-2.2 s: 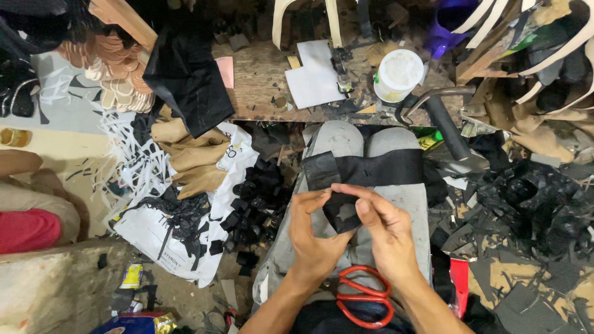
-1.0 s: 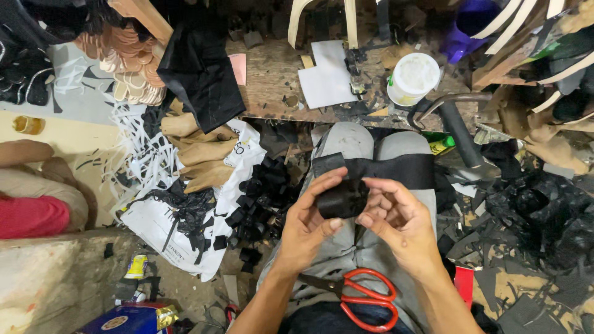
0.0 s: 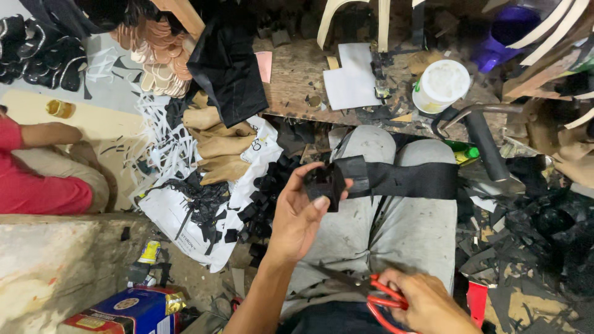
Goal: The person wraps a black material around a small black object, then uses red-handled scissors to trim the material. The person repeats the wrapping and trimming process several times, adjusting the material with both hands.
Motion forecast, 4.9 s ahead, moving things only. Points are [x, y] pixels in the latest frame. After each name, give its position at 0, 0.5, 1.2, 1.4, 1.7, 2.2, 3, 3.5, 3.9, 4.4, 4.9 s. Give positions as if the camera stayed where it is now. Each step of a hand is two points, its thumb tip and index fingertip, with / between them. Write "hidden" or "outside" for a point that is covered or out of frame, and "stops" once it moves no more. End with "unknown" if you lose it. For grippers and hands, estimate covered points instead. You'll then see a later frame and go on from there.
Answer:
black fabric-covered heel block: [324, 186] [347, 205] [352, 211] [348, 209] [338, 200] [352, 210] [354, 206] [359, 213] [369, 214] stops
red-handled scissors: [373, 291] [392, 249] [389, 249] [388, 251] [384, 240] [367, 294] stops
left hand: [324, 200]/[327, 168] [362, 227]/[351, 183] [364, 230]/[360, 192] [364, 229]/[355, 190] [350, 222]/[335, 176] [361, 235]/[347, 188] [359, 229]/[350, 190] [358, 237]/[361, 200] [375, 241]/[364, 200] [370, 240]/[360, 199] [369, 239]/[362, 217]
right hand: [390, 310]/[381, 283] [381, 273]/[376, 244] [370, 273]/[374, 224] [367, 270]/[365, 241] [366, 254]/[378, 264] [395, 231]/[387, 221] [378, 247]/[381, 236] [378, 241]/[377, 230] [404, 215]/[384, 179] [395, 218]/[372, 187] [378, 238]/[380, 194]

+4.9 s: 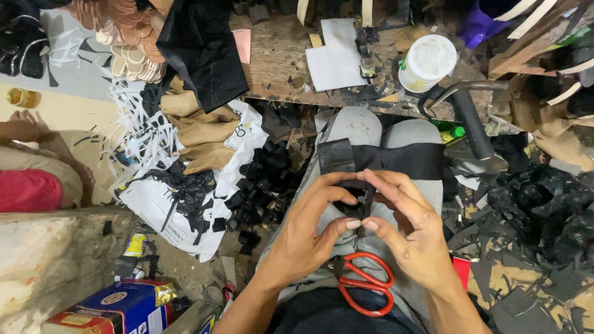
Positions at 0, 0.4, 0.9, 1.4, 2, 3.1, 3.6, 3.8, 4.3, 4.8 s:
black fabric-covered heel block: [355, 198] [354, 195] [354, 192] [309, 174] [319, 192] [311, 184] [317, 195] [346, 222] [356, 232] [358, 220]
red-handled scissors: [353, 278] [353, 278] [353, 278] [356, 268] [374, 222] [364, 219] [349, 273] [356, 277] stops
left hand: [355, 222]/[348, 201] [349, 212]/[350, 207] [348, 215]/[337, 173] [309, 188]/[301, 148] [333, 212]/[311, 169] [293, 189]/[307, 162] [316, 221]/[315, 167] [338, 247]/[351, 197] [349, 252]/[360, 211] [362, 241]/[351, 209]
right hand: [364, 221]/[366, 176] [362, 218]/[365, 174] [366, 212]/[376, 169] [375, 291]/[369, 263] [361, 251]/[392, 208] [352, 245]/[382, 208] [353, 272]/[353, 251] [389, 216]/[364, 198] [371, 218]/[344, 212] [377, 206]/[348, 201]

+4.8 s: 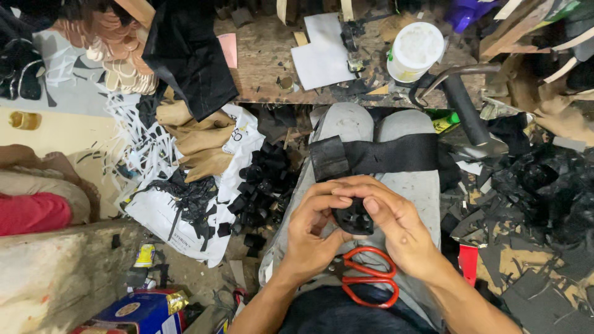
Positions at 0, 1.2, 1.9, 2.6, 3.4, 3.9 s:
black fabric-covered heel block: [354, 216] [355, 189] [363, 191] [356, 190] [365, 188] [357, 193]
left hand: [360, 237]/[346, 206] [360, 208]/[345, 182] [367, 212]/[350, 179] [362, 214]/[356, 173] [355, 207]/[359, 171] [357, 208]/[348, 173]
right hand: [370, 201]/[342, 198] [379, 185]/[357, 165] [382, 180]/[356, 170] [368, 185]/[352, 165] [385, 178]/[360, 159] [369, 188]/[353, 165]

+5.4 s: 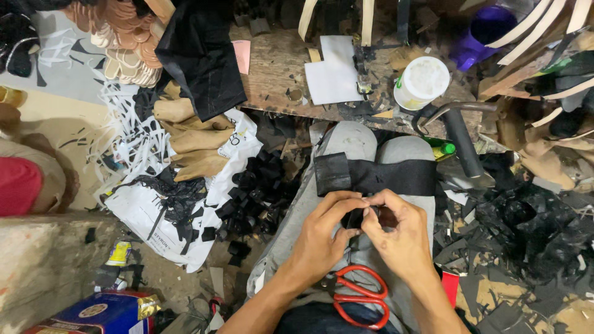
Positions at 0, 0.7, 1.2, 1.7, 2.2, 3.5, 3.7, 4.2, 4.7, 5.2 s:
black fabric-covered heel block: [357, 218] [359, 214] [361, 220] [358, 210] [226, 187] hidden hidden hidden hidden hidden
black fabric strip: [377, 176] [377, 176] [377, 176] [377, 176] [377, 176] [358, 170] [355, 171] [358, 179] [356, 182] [372, 186]
left hand: [355, 231]/[364, 202] [352, 230]/[361, 198] [350, 233]/[363, 207] [367, 227]/[360, 197] [230, 179]/[220, 170] [302, 170]/[301, 165] [309, 174]/[300, 164] [313, 186]/[309, 175] [306, 189]/[306, 180] [343, 198]/[342, 183]
right hand: [368, 211]/[369, 210] [362, 230]/[360, 198] [365, 223]/[365, 212] [373, 200]/[369, 187] [413, 192]/[411, 180] [339, 225]/[336, 215] [338, 228]/[338, 217] [341, 226]/[329, 212] [340, 239]/[343, 218] [386, 245]/[345, 215]

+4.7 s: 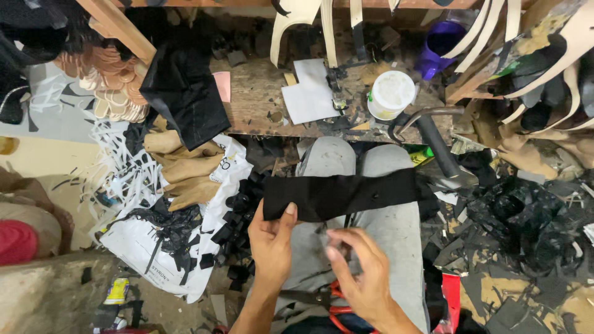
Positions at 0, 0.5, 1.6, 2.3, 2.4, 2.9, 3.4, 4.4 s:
black fabric strip: [340, 195] [355, 197] [382, 196] [431, 206] [447, 213] [490, 215] [448, 196] [391, 189]
dark gray heel block: hidden hidden hidden hidden hidden [232, 67] [317, 159] [331, 191]
left hand: [292, 207]/[291, 198] [327, 212]/[325, 197] [356, 200]/[356, 186] [253, 52]/[223, 25] [251, 47]/[223, 21] [243, 52]/[240, 43] [293, 159]/[313, 143] [329, 192]/[331, 167]
right hand: [330, 252]/[331, 231] [373, 254]/[331, 228] [403, 205]/[388, 182] [432, 203]/[437, 188] [442, 206]/[449, 192] [460, 196]/[476, 181] [428, 205]/[447, 187] [384, 196]/[392, 170]

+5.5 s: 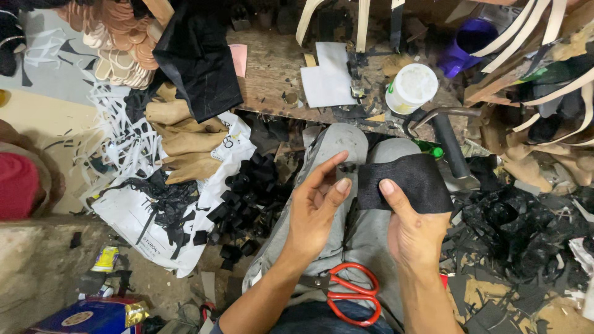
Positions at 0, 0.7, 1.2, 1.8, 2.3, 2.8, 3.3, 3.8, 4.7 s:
black fabric strip: [404, 184] [396, 186] [398, 187] [400, 190] [407, 192] [406, 204] [413, 200] [410, 205] [405, 210]
dark gray heel block: [346, 178] [344, 182] [348, 182] [352, 189] [356, 190] [359, 203] [363, 192] [354, 202] [356, 195]
left hand: [347, 184]/[345, 156] [354, 185]/[346, 154] [362, 193]/[346, 151] [353, 197]/[356, 168] [365, 210]/[346, 165] [365, 223]/[357, 179] [360, 210]/[345, 161] [365, 222]/[342, 163] [367, 219]/[330, 159]
right hand: [382, 187]/[403, 166] [369, 188]/[384, 177] [372, 191]/[388, 178] [380, 181]/[390, 179] [377, 186]/[388, 181] [399, 193]/[423, 181] [388, 195]/[401, 186] [388, 197]/[401, 195] [376, 204]/[395, 198]

